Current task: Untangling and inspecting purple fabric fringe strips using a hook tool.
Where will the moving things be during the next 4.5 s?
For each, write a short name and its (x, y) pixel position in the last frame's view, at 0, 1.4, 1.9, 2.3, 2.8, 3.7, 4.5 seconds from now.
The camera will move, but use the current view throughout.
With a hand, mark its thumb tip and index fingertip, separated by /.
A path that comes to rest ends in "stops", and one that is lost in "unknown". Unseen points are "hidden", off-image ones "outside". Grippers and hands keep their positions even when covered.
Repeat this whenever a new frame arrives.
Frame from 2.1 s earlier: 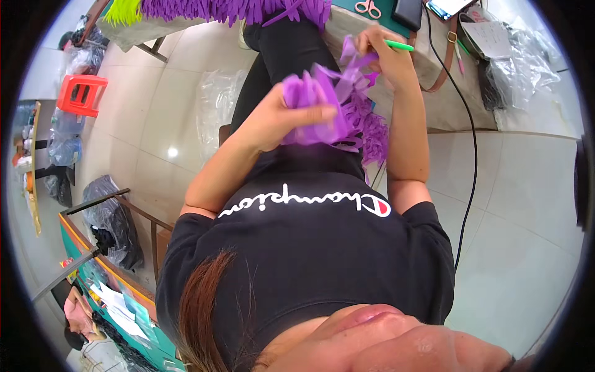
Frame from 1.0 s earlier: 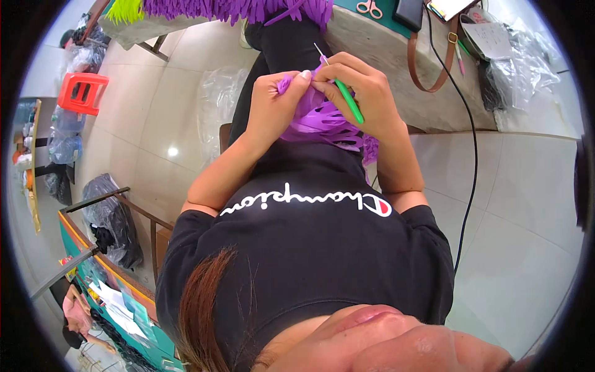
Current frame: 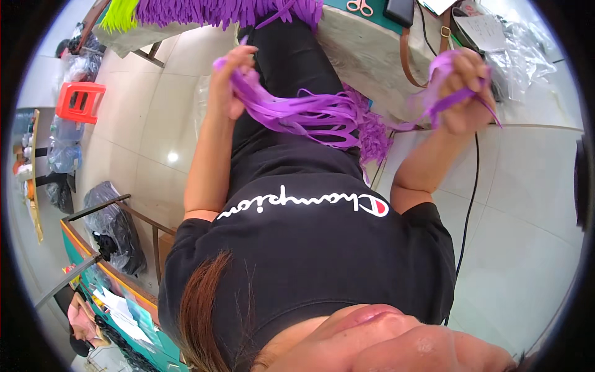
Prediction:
purple cut fabric bundle: (307, 115) (333, 130) (337, 123) (335, 121) (339, 123) (327, 117) (329, 119)
green-handled hook tool: hidden (429, 72) (394, 47) (452, 56) (380, 40) (381, 99) (366, 93)
purple fabric strips: (448, 86) (396, 76) (358, 55) (397, 42) (343, 46) (377, 114) hidden
left hand: (237, 51)/(250, 50) (343, 126)/(343, 110) (341, 95)/(340, 74) (317, 79)/(316, 63) (337, 88)/(338, 83) (324, 83)/(324, 76) (325, 87)/(327, 79)
right hand: (489, 78)/(481, 73) (433, 43)/(421, 44) (391, 26)/(371, 27) (445, 26)/(426, 18) (385, 25)/(362, 31) (395, 80)/(361, 105) (342, 99)/(344, 86)

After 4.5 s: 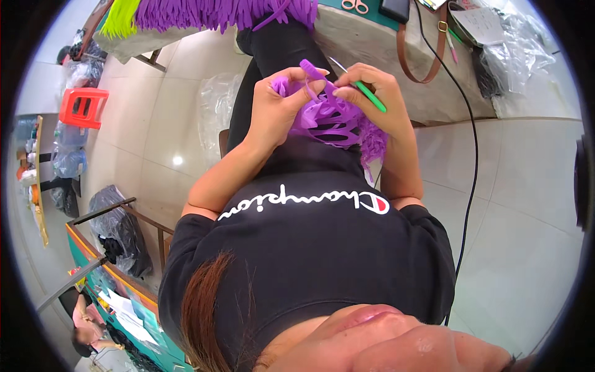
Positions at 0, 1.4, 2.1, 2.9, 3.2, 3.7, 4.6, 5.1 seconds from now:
purple cut fabric bundle: (327, 116) (320, 113) (319, 111) (300, 93) (308, 80) (308, 96) (320, 98) (315, 102)
green-handled hook tool: (363, 89) (399, 108) (353, 65) hidden hidden (364, 12) (374, 112) (369, 111)
pink-handled scissors: (355, 3) (355, 3) (355, 3) (355, 3) (355, 3) (353, 2) (347, 103) (342, 100)
forked purple fabric piece: (312, 72) (306, 66) (293, 62) (282, 61) (292, 53) (285, 63) (304, 62) (304, 63)
left hand: (322, 84)/(323, 77) (298, 64)/(295, 57) (299, 67)/(304, 63) (289, 67)/(296, 67) (295, 64)/(302, 59) (299, 68)/(303, 69) (314, 70)/(318, 65) (317, 77)/(314, 71)
right hand: (340, 96)/(341, 83) (391, 100)/(393, 97) (334, 57)/(334, 57) unknown

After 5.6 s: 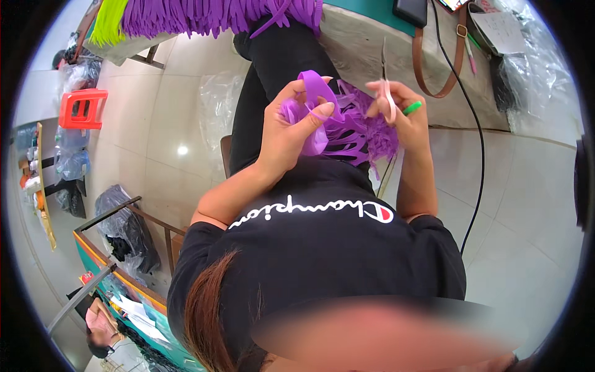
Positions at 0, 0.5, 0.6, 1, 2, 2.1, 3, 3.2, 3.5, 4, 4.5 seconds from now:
purple cut fabric bundle: (337, 132) (325, 130) (307, 124) (297, 110) (300, 114) (300, 118) (303, 120) (300, 118) (299, 118) (299, 120) (311, 119)
green-handled hook tool: (409, 109) outside outside outside (331, 63) (330, 69) (361, 87) (357, 82) (355, 83) (351, 95) (398, 18)
pink-handled scissors: (386, 86) outside outside outside outside stops
forked purple fabric piece: (318, 89) (271, 14) outside hidden hidden hidden hidden hidden hidden hidden hidden
left hand: (331, 105)/(326, 84) (309, 91)/(281, 53) (282, 76)/(258, 53) (269, 70)/(266, 58) (282, 87)/(280, 86) (281, 90)/(282, 89) (292, 92)/(291, 82) (291, 93)/(290, 83) (291, 93)/(291, 81) (297, 96)/(295, 86) (305, 107)/(308, 103)
right hand: (375, 101)/(367, 92) outside unknown

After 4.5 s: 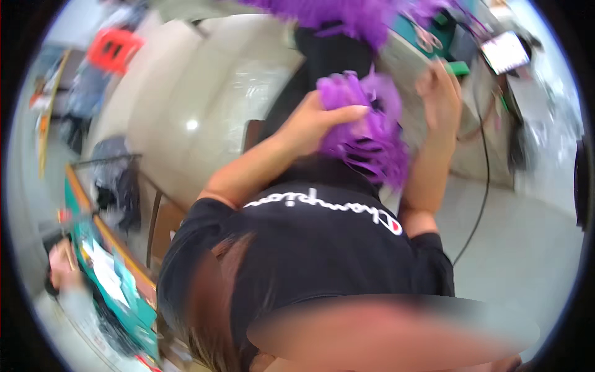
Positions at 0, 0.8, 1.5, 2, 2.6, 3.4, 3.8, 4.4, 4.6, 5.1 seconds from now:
purple cut fabric bundle: (361, 128) (354, 124) (351, 122) (362, 132) (360, 123) (344, 123) (342, 119) (360, 137) (358, 124) (349, 120)
green-handled hook tool: (454, 69) (404, 133) (392, 142) (421, 120) (492, 168) (405, 141) (403, 135) (471, 87) (423, 135) (380, 153)
bunch of purple fabric strips: hidden hidden hidden hidden (434, 129) (370, 155) (388, 133) (424, 99) (395, 131) (353, 148)
left hand: (360, 116)/(361, 114) (360, 91)/(360, 93) (359, 90)/(358, 94) (372, 96)/(367, 94) (345, 84)/(336, 67) (353, 99)/(350, 75) (348, 92)/(347, 75) (360, 134)/(364, 123) (355, 97)/(355, 94) (352, 93)/(350, 93)
right hand: (436, 66)/(428, 66) (384, 114)/(383, 109) (374, 118)/(379, 115) (399, 101)/(398, 102) (492, 148)/(491, 148) (410, 118)/(378, 138) (404, 106)/(376, 134) (471, 68)/(455, 86) (408, 104)/(400, 120) (355, 129)/(366, 132)

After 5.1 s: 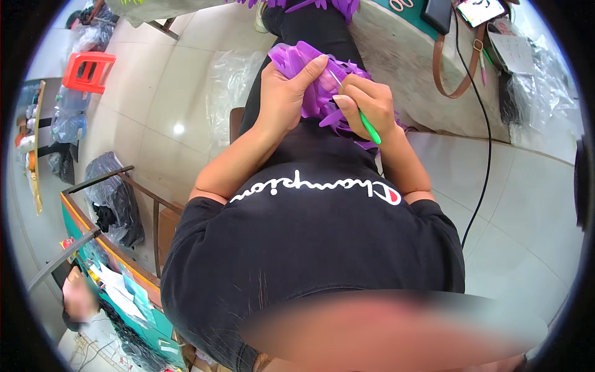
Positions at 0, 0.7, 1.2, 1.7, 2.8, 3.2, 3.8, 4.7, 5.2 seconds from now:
purple cut fabric bundle: (324, 89) (330, 94) (330, 88) (331, 90) (319, 92) (330, 108) (314, 89) (323, 90) (331, 90)
green-handled hook tool: (363, 119) (379, 76) hidden hidden (385, 91) (452, 43) (365, 118) (367, 65) (483, 92)
bunch of purple fabric strips: (333, 118) (361, 53) (482, 117) (448, 97) (356, 107) (400, 47) (361, 101) (366, 42) (442, 85)
left hand: (322, 61)/(320, 61) (333, 70)/(319, 33) (289, 45)/(271, 30) (315, 63)/(277, 18) (322, 78)/(289, 21) (322, 102)/(331, 90) (317, 57)/(316, 60) (337, 75)/(325, 63) (311, 58)/(310, 48)
right hand: (331, 97)/(344, 99) (341, 67)/(365, 71) (545, 158)/(538, 157) (497, 97)/(485, 109) (364, 57)/(356, 93) (443, 15)/(429, 34) (330, 98)/(347, 100) (344, 38)/(341, 53) (465, 52)/(455, 64)

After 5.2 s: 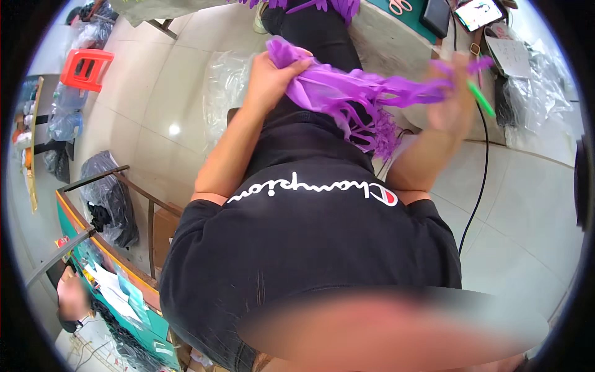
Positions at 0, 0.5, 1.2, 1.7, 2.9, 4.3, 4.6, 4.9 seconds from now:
purple cut fabric bundle: (325, 93) (321, 90) (307, 85) (307, 85) (322, 84) (344, 84) stops
green-handled hook tool: (476, 93) (443, 91) (387, 93) (385, 97) (375, 94) (407, 79) stops
bunch of purple fabric strips: (435, 87) (452, 104) (352, 107) (351, 111) (373, 69) hidden hidden hidden
left hand: (306, 61)/(305, 52) (289, 50)/(299, 35) (322, 66)/(302, 28) (322, 64)/(301, 30) (336, 70)/(340, 61) (353, 69)/(349, 60) (353, 72)/(348, 66) (353, 70)/(347, 65)
right hand: (458, 55)/(449, 66) (523, 94)/(505, 106) (389, 60)/(367, 95) (387, 64)/(364, 96) (357, 66)/(351, 84) (394, 46)/(389, 74) (390, 42)/(385, 72) (389, 45)/(387, 74)

